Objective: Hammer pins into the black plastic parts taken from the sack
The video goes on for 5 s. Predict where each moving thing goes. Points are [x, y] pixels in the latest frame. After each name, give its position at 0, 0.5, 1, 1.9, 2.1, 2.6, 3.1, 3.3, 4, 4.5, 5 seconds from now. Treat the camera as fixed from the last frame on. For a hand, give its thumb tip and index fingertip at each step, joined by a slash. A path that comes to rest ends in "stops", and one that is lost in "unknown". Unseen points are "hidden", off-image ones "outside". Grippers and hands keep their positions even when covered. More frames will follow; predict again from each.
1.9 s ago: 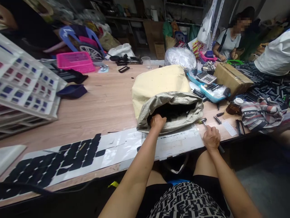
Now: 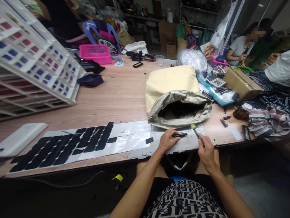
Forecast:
small yellow-faced hammer: [199, 137] [216, 130] [217, 129] [216, 129] [215, 129] [219, 130] [188, 143] [188, 142] [215, 128] stops
black plastic part: hidden hidden hidden [172, 114] [179, 135] [180, 135] [179, 134] [179, 134] [180, 135] [186, 161] hidden
left hand: [178, 137]/[178, 135] [179, 140]/[178, 138] [178, 164]/[177, 164] [176, 119]/[174, 120] [179, 136]/[177, 135] [179, 137]/[179, 135] [179, 137]/[179, 135] [179, 137]/[179, 134] [179, 137]/[179, 135] [183, 162]/[184, 159] [190, 139]/[191, 138]
right hand: [201, 140]/[197, 133] [216, 130]/[215, 126] [215, 129]/[216, 125] [215, 130]/[215, 125] [215, 129]/[215, 125] [218, 132]/[218, 126] [189, 144]/[185, 137] [190, 144]/[186, 136] [215, 131]/[214, 125] stops

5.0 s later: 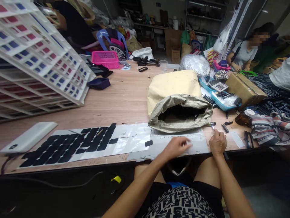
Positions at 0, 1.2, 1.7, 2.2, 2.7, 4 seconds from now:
small yellow-faced hammer: [216, 134] [216, 134] [216, 133] [191, 147] [191, 146] [216, 134]
black plastic part: hidden hidden [181, 138] [180, 138] [179, 138] [182, 172]
left hand: [189, 145]/[190, 143] [180, 121]/[180, 119] [179, 141]/[180, 137] [180, 140]/[180, 137] [180, 140]/[181, 137] [182, 168]/[180, 170]
right hand: [215, 136]/[215, 130] [215, 135]/[215, 130] [216, 135]/[215, 130] [194, 149]/[191, 142] [192, 149]/[189, 141] [215, 134]/[215, 129]

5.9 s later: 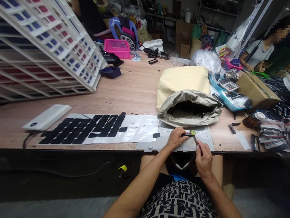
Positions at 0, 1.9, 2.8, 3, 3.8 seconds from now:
small yellow-faced hammer: [197, 144] [224, 135] [214, 140] [198, 143] [224, 135]
left hand: [188, 137]/[186, 136] [179, 113]/[177, 111] [188, 137]/[187, 135] stops
right hand: [198, 147]/[195, 140] [224, 135]/[225, 131] [216, 142]/[214, 136] [200, 147]/[196, 140] [224, 137]/[224, 131]

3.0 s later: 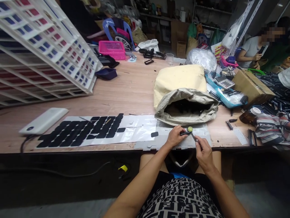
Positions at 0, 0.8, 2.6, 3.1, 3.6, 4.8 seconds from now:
small yellow-faced hammer: [196, 140] [222, 132] [219, 130] [219, 131] [218, 132] [221, 130]
left hand: [186, 135]/[185, 133] [186, 135]/[185, 133] [181, 103]/[178, 104] [208, 110]/[208, 111] unknown
right hand: [197, 143]/[194, 136] [222, 133]/[222, 128] [219, 129]/[220, 125] [219, 129]/[220, 125] [219, 129]/[219, 125] [217, 125]/[217, 121]

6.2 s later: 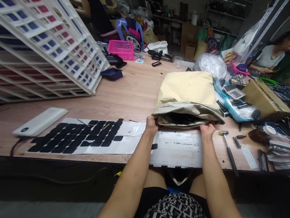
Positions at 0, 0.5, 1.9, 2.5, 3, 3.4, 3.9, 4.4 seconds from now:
left hand: [159, 113]/[161, 113] [173, 126]/[171, 119] [176, 93]/[172, 99] [185, 102]/[181, 95] [187, 104]/[183, 99] [210, 122]/[211, 116] [211, 127]/[216, 128] [211, 104]/[218, 100]
right hand: [207, 116]/[203, 113] [211, 125]/[216, 122] [195, 103]/[193, 102] [198, 98]/[199, 98] [207, 99]/[208, 97] unknown

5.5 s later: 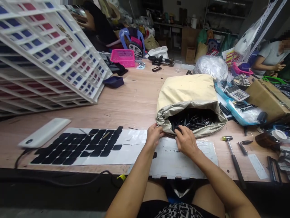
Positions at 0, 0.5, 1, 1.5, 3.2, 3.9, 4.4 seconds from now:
small yellow-faced hammer: [233, 157] [233, 157] [233, 157] [233, 157] [200, 171] [217, 156] [228, 152]
black plastic part: hidden hidden hidden hidden [191, 146] [190, 147] [188, 168]
left hand: [165, 127]/[163, 124] [161, 122]/[161, 119] [168, 127]/[162, 121] [162, 129]/[154, 121] [191, 150]/[191, 148] [191, 150]/[190, 148] [188, 175]/[189, 169]
right hand: [178, 137]/[175, 129] [187, 121]/[185, 119] [171, 142]/[167, 133] [200, 151]/[196, 144] [201, 172]/[199, 159] [218, 158]/[217, 147] [227, 154]/[227, 146]

